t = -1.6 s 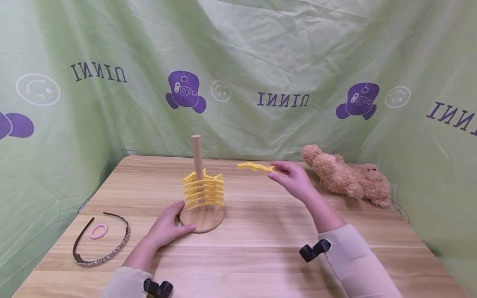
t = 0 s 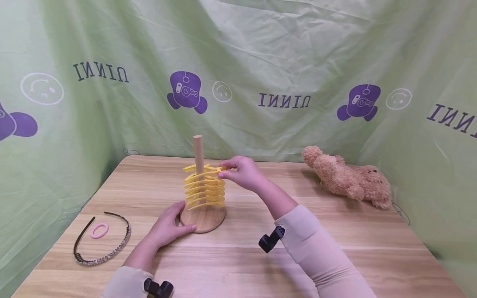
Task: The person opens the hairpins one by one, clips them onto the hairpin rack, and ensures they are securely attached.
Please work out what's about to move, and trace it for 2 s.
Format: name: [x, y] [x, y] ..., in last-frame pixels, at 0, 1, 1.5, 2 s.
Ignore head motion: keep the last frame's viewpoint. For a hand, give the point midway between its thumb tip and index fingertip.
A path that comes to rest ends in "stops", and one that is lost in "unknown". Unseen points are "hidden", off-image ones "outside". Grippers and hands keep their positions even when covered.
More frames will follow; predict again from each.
right hand: [218, 171] [218, 171] [234, 168] [282, 184]

